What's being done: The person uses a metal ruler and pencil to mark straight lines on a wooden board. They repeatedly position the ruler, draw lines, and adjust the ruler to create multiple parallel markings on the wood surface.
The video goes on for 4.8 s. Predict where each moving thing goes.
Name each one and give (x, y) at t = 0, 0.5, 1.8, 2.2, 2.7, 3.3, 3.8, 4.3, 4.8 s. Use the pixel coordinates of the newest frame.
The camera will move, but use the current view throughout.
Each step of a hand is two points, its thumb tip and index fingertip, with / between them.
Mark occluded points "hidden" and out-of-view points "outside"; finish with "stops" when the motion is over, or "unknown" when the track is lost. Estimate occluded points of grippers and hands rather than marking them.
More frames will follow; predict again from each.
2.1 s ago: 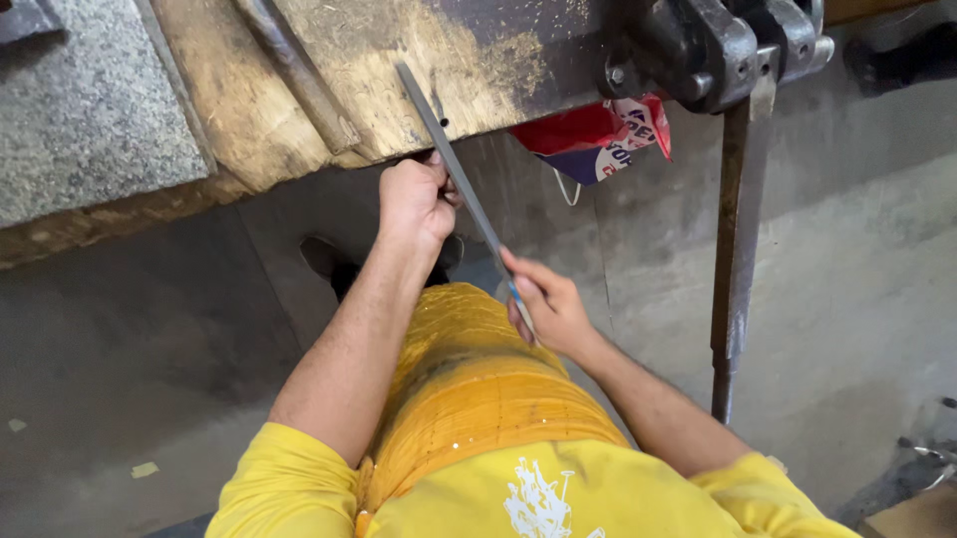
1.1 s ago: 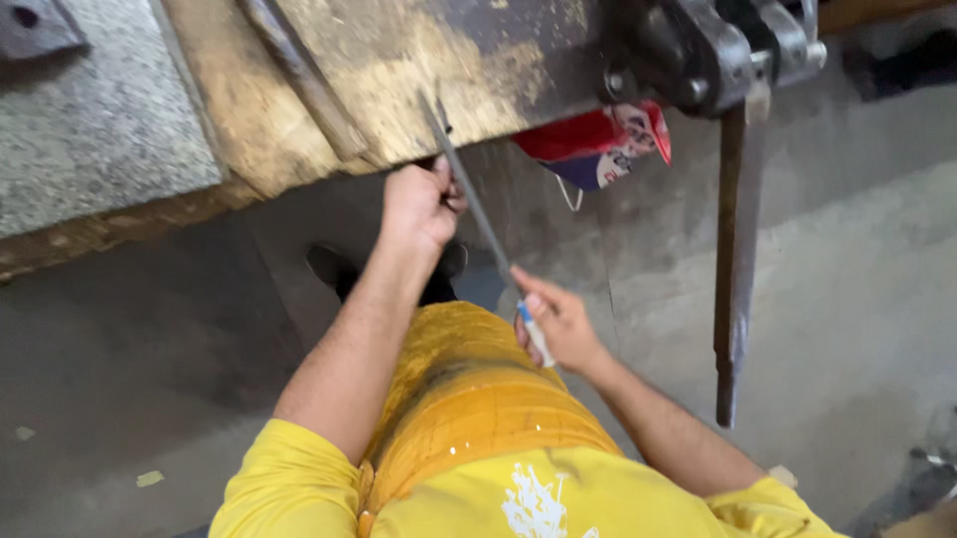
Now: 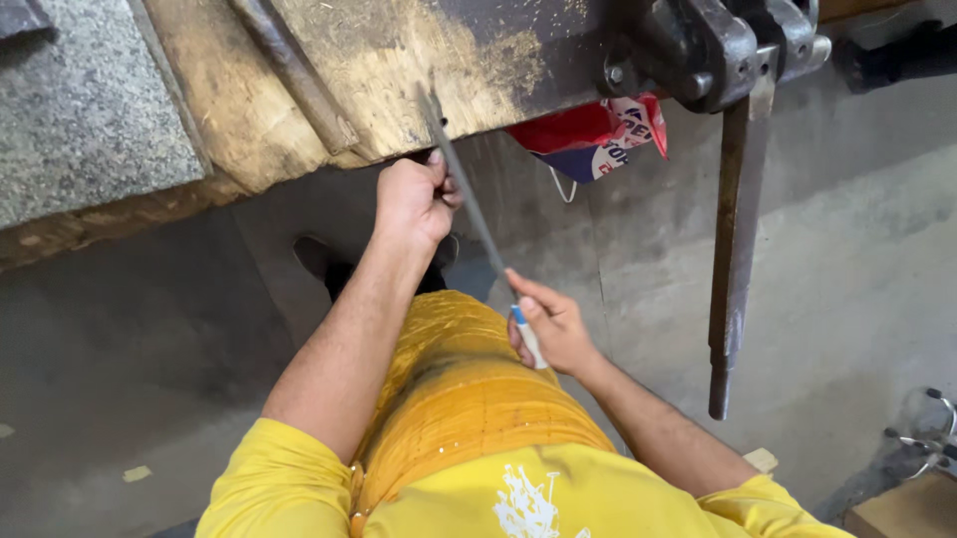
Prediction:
flat metal file with white and blue handle: (478, 224) (480, 193) (475, 237) (450, 141) (417, 109) (496, 183) (487, 173) (489, 172) (486, 165)
small bent steel piece: hidden (438, 157) hidden (440, 166) (437, 181) (433, 203) (446, 201) (450, 154) (448, 153)
left hand: (443, 158)/(440, 156) (440, 160)/(434, 157) (443, 173)/(437, 153) (438, 167)/(433, 152) (438, 164)/(435, 143) (433, 200)/(431, 200) (411, 189)/(425, 197) (436, 163)/(438, 161) (440, 152)/(442, 160)
right hand: (523, 288)/(505, 258) (525, 274)/(505, 244) (518, 310)/(500, 282) (495, 227)/(473, 196) (469, 194)/(452, 159) (531, 277)/(519, 245) (529, 273)/(519, 240) (531, 269)/(521, 239) (535, 266)/(524, 236)

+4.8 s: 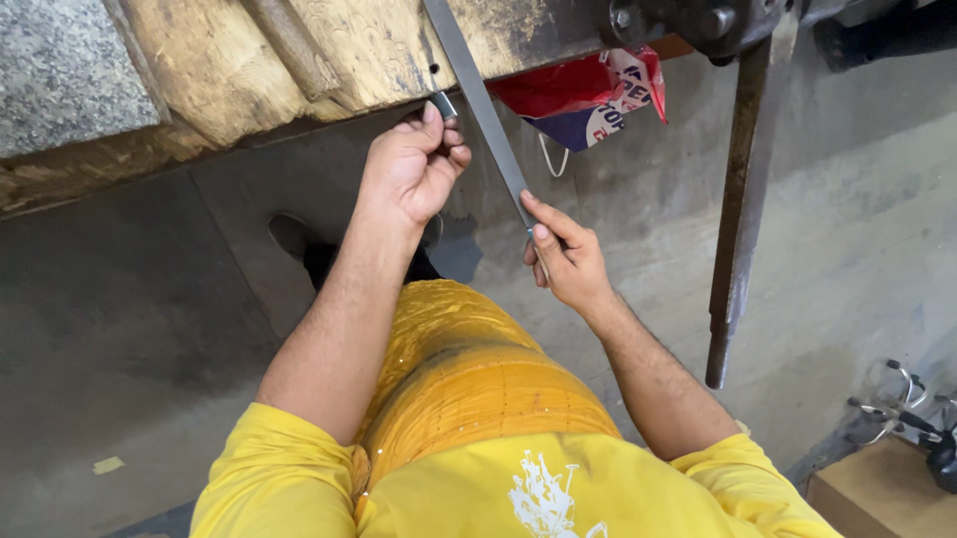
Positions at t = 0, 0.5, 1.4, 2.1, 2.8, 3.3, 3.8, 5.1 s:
flat metal file with white and blue handle: (484, 120) (488, 122) (476, 108) (494, 150) (456, 74) (453, 70) (454, 74) outside
small bent steel piece: (443, 106) (449, 104) (450, 102) (446, 109) (449, 111) (448, 111) (448, 112) (72, 286)
left hand: (434, 105)/(436, 114) (440, 104)/(446, 110) (445, 100)/(450, 104) (443, 110)/(448, 112) (445, 103)/(447, 106) (447, 102)/(450, 102) (448, 104)/(448, 102) (50, 297)/(35, 269)
right hand: (536, 230)/(525, 198) (542, 232)/(530, 199) (541, 220)/(526, 187) (545, 245)/(531, 211) (507, 175)/(495, 133) (506, 174)/(493, 132) (512, 186)/(499, 146) (299, 139)/(276, 53)

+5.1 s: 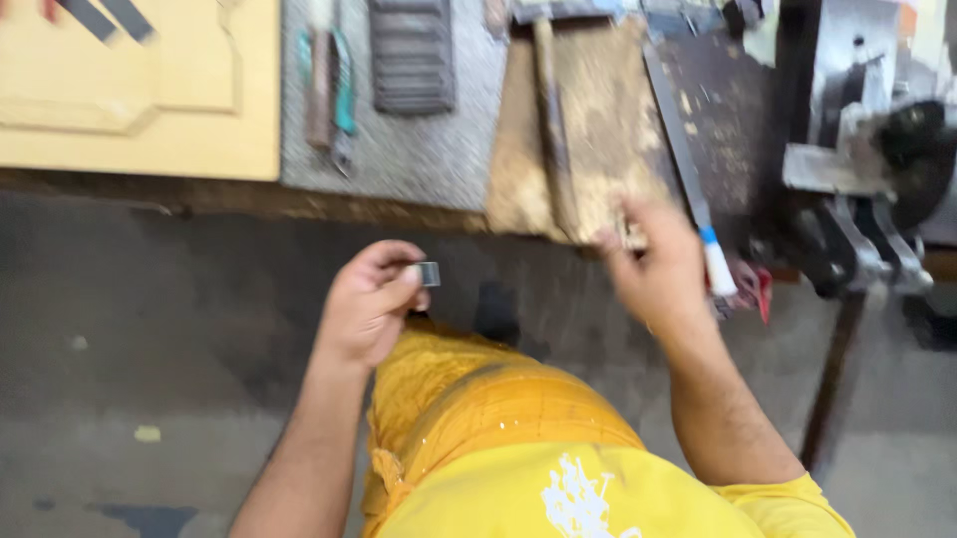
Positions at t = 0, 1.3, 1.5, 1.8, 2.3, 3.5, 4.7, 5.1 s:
small bent steel piece: (426, 275) outside outside outside outside outside outside outside
left hand: (415, 276)/(415, 259) outside outside outside outside outside outside outside
right hand: (593, 248)/(610, 208) (401, 124)/(433, 56) (403, 123)/(426, 58) (408, 119)/(416, 42) (404, 98)/(407, 15) (327, 141)/(311, 58) outside outside

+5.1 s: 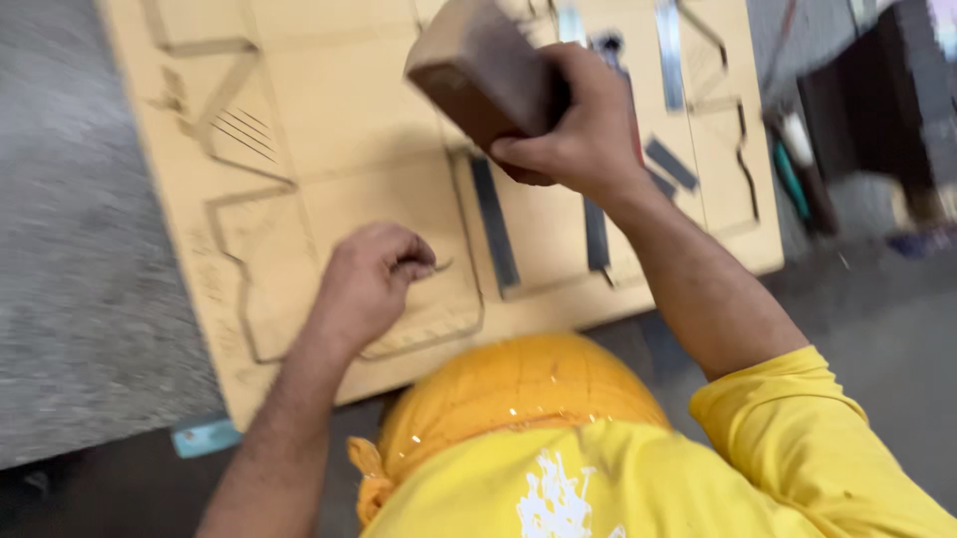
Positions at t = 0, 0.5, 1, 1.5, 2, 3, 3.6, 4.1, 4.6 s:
small bent steel piece: (437, 267) (486, 289) stops
dark brown wooden block: (486, 87) (691, 289) (679, 324) (635, 312) (595, 283) (585, 258) (528, 282) (544, 295) (568, 271)
left hand: (421, 267)/(421, 256) (492, 284)/(489, 281) (478, 279)/(481, 282) (476, 278)/(477, 282) (473, 284)/(485, 264) (454, 364)/(420, 311) stops
right hand: (503, 145)/(534, 65) (652, 335)/(698, 279) (641, 368)/(677, 320) (585, 358)/(608, 311) (552, 350)/(596, 276) (540, 316)/(547, 304) (532, 328)/(567, 264) (534, 338)/(566, 275) (538, 319)/(570, 258)

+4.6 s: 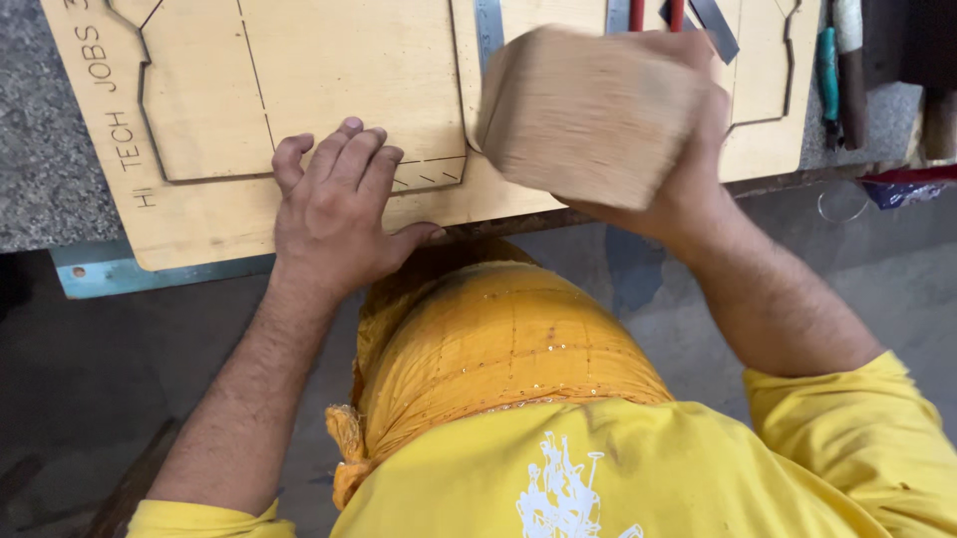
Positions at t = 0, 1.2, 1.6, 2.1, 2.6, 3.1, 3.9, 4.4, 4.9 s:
dark brown wooden block: (588, 117) outside stops
red-handled pincers: (656, 15) (656, 15) (656, 15) (656, 15) (656, 15) (656, 15) outside outside outside
left hand: (428, 227)/(393, 151) (437, 221)/(396, 182) (432, 226)/(387, 188) (561, 204)/(530, 165) (596, 212)/(577, 140) (617, 175)/(581, 129) (651, 86)/(613, 30) (630, 93)/(583, 48) (636, 86)/(595, 38)

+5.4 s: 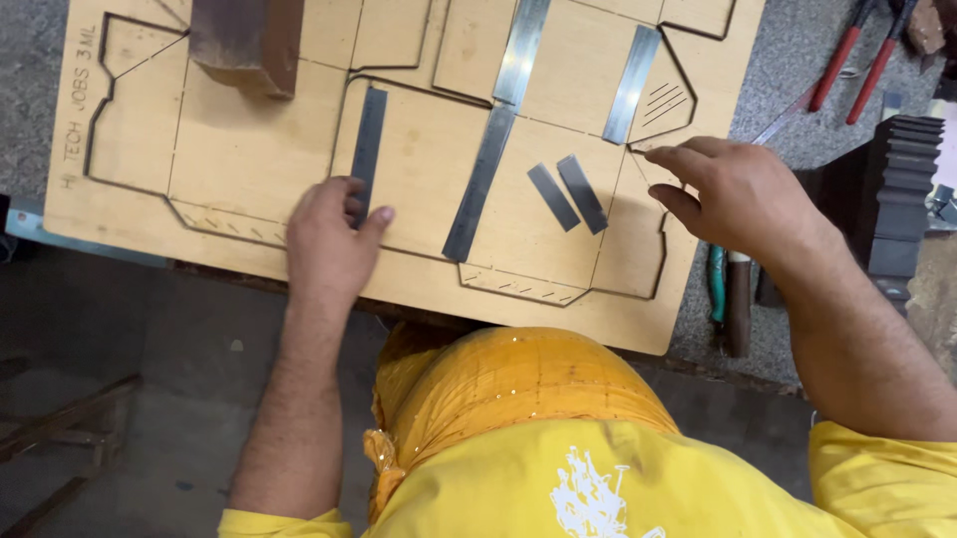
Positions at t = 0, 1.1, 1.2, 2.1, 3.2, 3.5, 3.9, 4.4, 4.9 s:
flat steel strip: (368, 152) (364, 157) (353, 148) (320, 185) (324, 169) (320, 169) (292, 184) (350, 163) (357, 146)
flat steel strip: hidden hidden hidden (323, 162) (307, 169) (303, 167) (274, 176) (280, 143) (280, 143)
thin reddish metal ruler: (790, 112) hidden hidden (781, 96) (559, 16) (523, 20) (525, 23) (533, 34) (521, 41)
left hand: (389, 212)/(358, 188) (369, 198)/(354, 180) (360, 197)/(340, 183) (318, 223)/(302, 202) (311, 213)/(281, 203) (310, 212)/(270, 199) (277, 209)/(258, 204) (339, 198)/(331, 193) (342, 179)/(334, 177)
right hand: (655, 192)/(652, 154) (732, 236)/(748, 209) (777, 239)/(797, 216) (763, 142)/(781, 138) (555, 65)/(548, 56) (523, 57)/(513, 51) (518, 47)/(510, 41) (519, 47)/(514, 51) (501, 57)/(493, 42)

